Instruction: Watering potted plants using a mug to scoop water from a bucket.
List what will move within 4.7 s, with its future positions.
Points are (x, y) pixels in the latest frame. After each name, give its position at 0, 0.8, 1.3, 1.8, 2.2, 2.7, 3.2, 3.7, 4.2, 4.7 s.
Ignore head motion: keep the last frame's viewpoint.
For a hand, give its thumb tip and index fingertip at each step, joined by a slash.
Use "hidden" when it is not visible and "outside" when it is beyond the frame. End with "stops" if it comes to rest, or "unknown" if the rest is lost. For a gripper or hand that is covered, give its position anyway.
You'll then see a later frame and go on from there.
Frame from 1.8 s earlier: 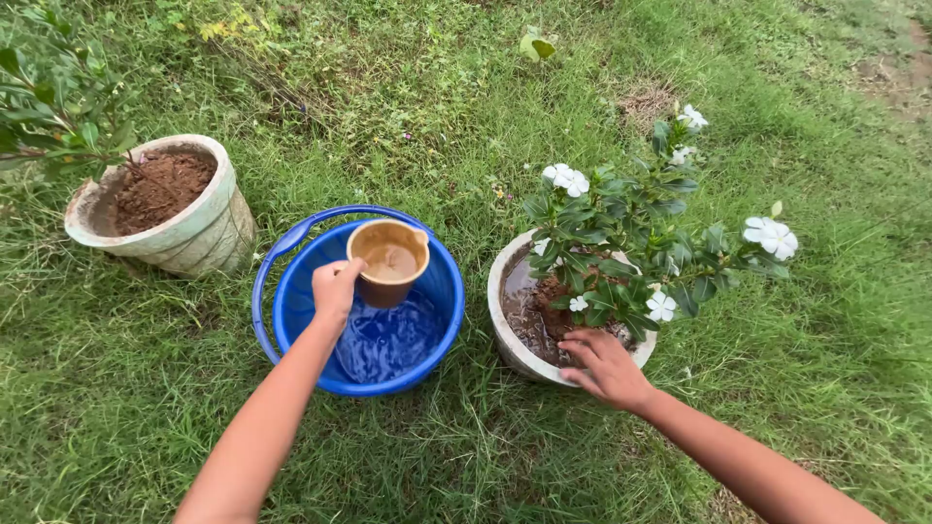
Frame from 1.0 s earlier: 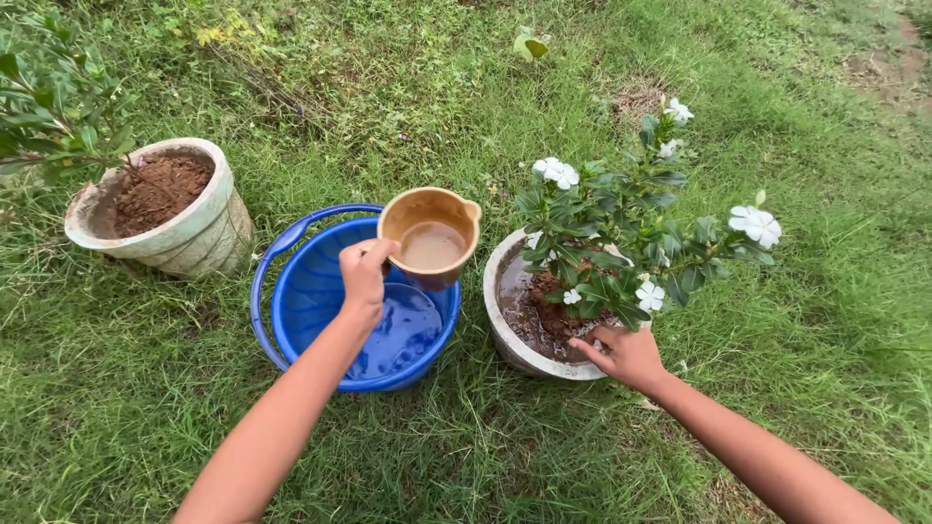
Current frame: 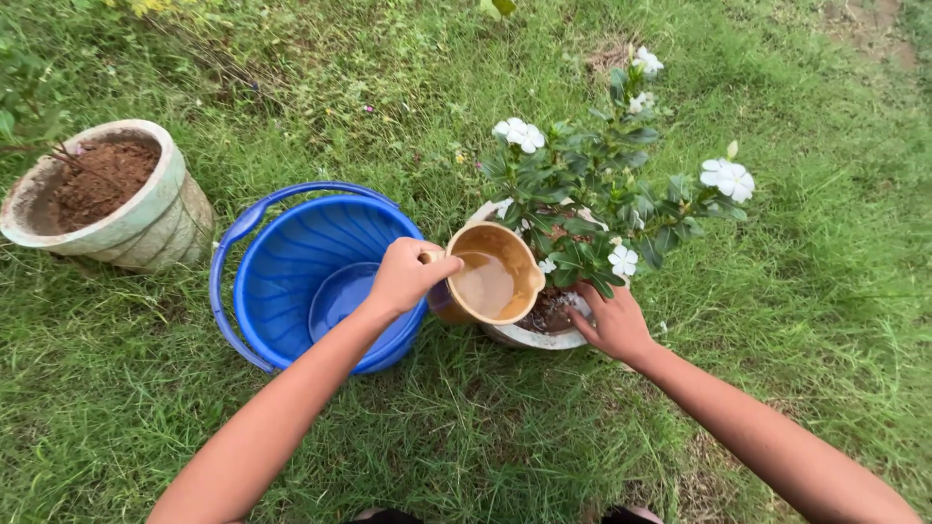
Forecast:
tan plastic mug: (485, 275) (480, 279) (484, 277) (489, 280) (493, 290) (515, 297) (545, 308) (576, 309) (618, 310) (631, 315)
left hand: (455, 263)/(427, 280) (473, 261)/(437, 285) (480, 262)/(443, 285) (488, 266)/(456, 288) (495, 276)/(458, 296) (513, 289)/(494, 311) (527, 309)/(517, 336) (551, 352)/(534, 360) (499, 357)/(506, 310) (494, 354)/(499, 305)
right hand: (570, 311)/(577, 286) (570, 309)/(573, 287) (570, 308)/(572, 286) (574, 308)/(574, 288) (573, 306)/(573, 287) (560, 316)/(556, 296) (548, 360)/(545, 332) (602, 342)/(599, 334) (643, 328)/(630, 323) (644, 327)/(643, 327)

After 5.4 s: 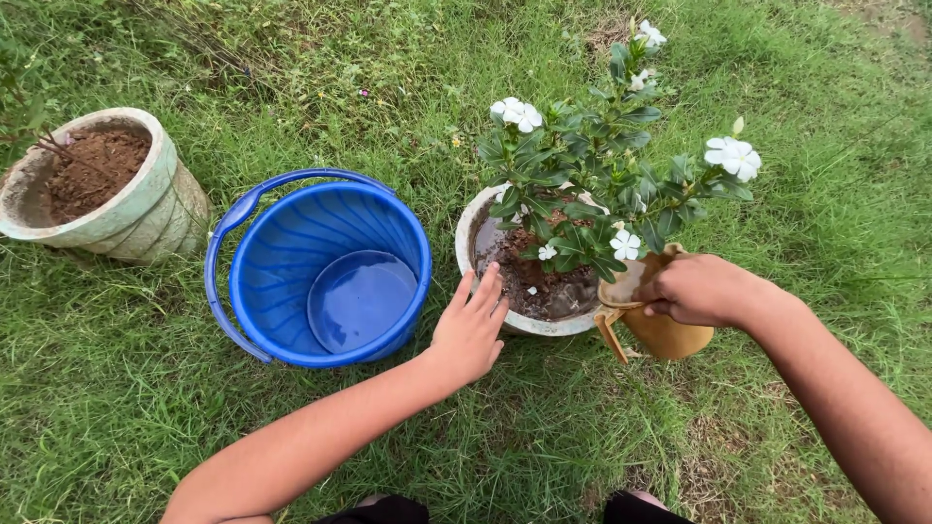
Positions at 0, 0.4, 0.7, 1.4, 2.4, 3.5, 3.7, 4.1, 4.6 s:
tan plastic mug: (657, 307) (665, 301) (672, 296) (676, 275) (665, 257) (673, 228) (671, 224) (666, 208) (657, 195)
right hand: (647, 312)/(642, 307) (650, 308)/(641, 301) (655, 305)/(651, 301) (657, 292)/(665, 288) (640, 273)/(640, 251) (636, 244)/(634, 237) (627, 242)/(626, 237) (613, 241)/(610, 239) (615, 202)/(591, 203)

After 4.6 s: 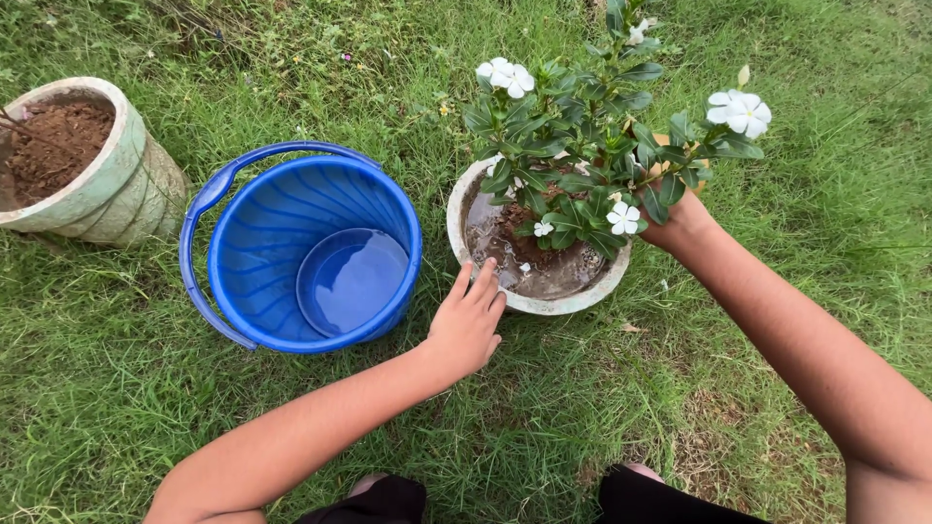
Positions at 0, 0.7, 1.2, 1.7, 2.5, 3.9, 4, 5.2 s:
tan plastic mug: (658, 170) (651, 156) (655, 138) (651, 125) (651, 283) (357, 225) (317, 237) (359, 308)
left hand: (497, 340)/(498, 288) (498, 342)/(499, 292) (502, 339)/(503, 288) (502, 340)/(503, 290) (530, 350)/(515, 308) (367, 214)/(341, 222) (360, 223)/(337, 228) (382, 300)/(361, 289)
right hand: (615, 179)/(589, 181) (638, 168)/(615, 158) (663, 235)/(649, 209) (632, 179)/(613, 144) (645, 267)/(641, 250) (518, 340)/(506, 288) (518, 341)/(506, 290) (512, 348)/(501, 313)

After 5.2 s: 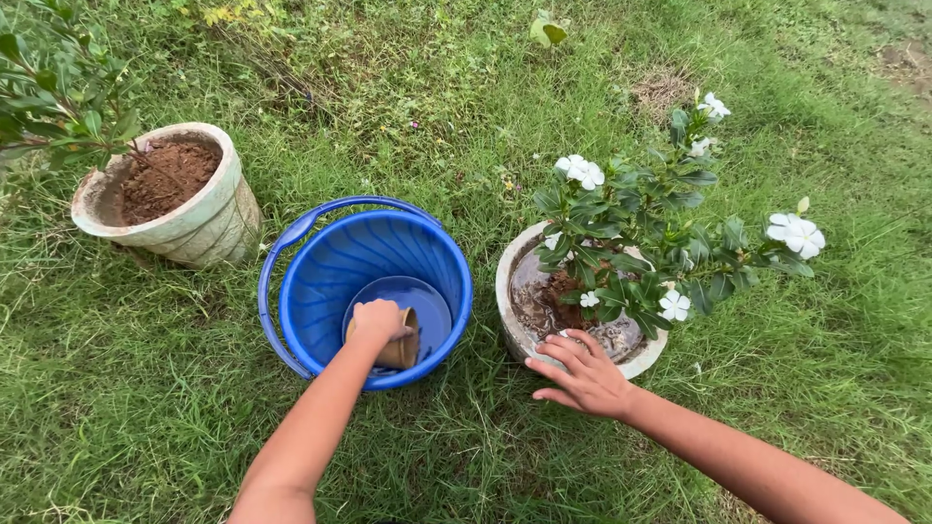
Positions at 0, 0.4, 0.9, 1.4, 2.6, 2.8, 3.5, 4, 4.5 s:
tan plastic mug: (387, 338) (402, 312) (410, 330) (410, 298) (523, 273) (539, 282) (547, 345) (557, 306) (565, 328)
left hand: (411, 333)/(392, 320) (415, 309)/(393, 304) (421, 325)/(406, 323) (398, 288)/(388, 300) (479, 271)/(489, 287) (510, 297)/(515, 314) (521, 309)/(502, 327) (524, 312)/(516, 337) (541, 349)/(538, 372)
right hand: (533, 395)/(528, 359) (531, 396)/(525, 360) (530, 392)/(523, 358) (531, 389)/(525, 355) (536, 330)/(557, 266) (562, 328)/(573, 296) (591, 376)/(590, 354) (607, 331)/(592, 337) (627, 333)/(607, 350)

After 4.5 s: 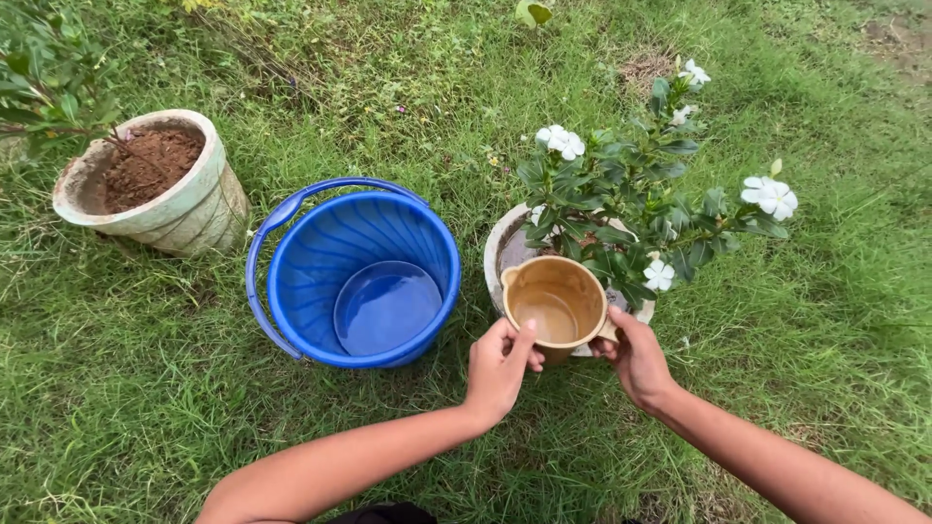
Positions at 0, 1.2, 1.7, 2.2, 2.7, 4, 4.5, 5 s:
tan plastic mug: (555, 306) (661, 311) (673, 245) (645, 206) (637, 199) (637, 207) (639, 209) (642, 215)
left hand: (531, 326)/(529, 349) (484, 332)/(486, 324) (499, 296)/(500, 290) (490, 287)/(496, 282) (488, 291)/(489, 283) (487, 313)/(499, 295) (486, 311)/(497, 295) (491, 296)/(496, 290)
right hand: (616, 310)/(596, 328) (699, 291)/(706, 314) (688, 240)/(701, 249) (664, 217)/(671, 204) (652, 217)/(663, 192) (653, 226)/(653, 212) (656, 234)/(657, 209) (676, 231)/(671, 239)

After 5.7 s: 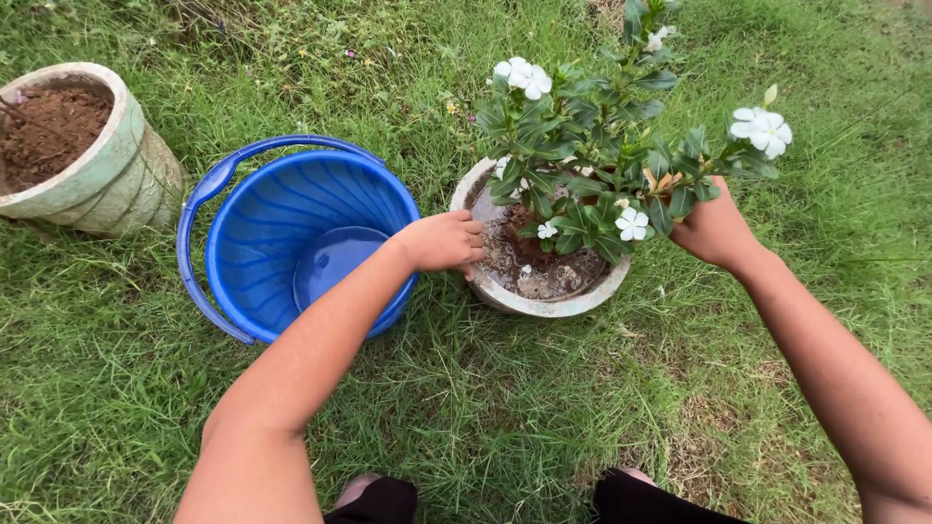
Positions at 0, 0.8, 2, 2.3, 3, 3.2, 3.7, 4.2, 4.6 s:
tan plastic mug: (641, 183) (645, 180) (639, 190) (642, 189) (626, 292) (589, 304) (457, 350) (310, 284) (336, 298)
blue plastic bucket: (312, 247) (312, 247) (312, 247) (312, 247) (312, 247) (312, 247) (312, 247) (312, 267) (325, 266)
left hand: (471, 280)/(468, 258) (472, 277)/(468, 252) (472, 279)/(467, 253) (472, 280)/(468, 254) (466, 270)/(466, 249) (420, 238)/(418, 218) (293, 226)/(288, 192) (260, 232)/(254, 196) (254, 239)/(248, 204)
right hand: (651, 216)/(652, 201) (662, 216)/(662, 193) (626, 246)/(653, 224) (628, 245)/(648, 208) (598, 294)/(622, 271) (567, 328)/(614, 325) (465, 388)/(500, 354) (315, 317)/(351, 297) (338, 325)/(348, 306)

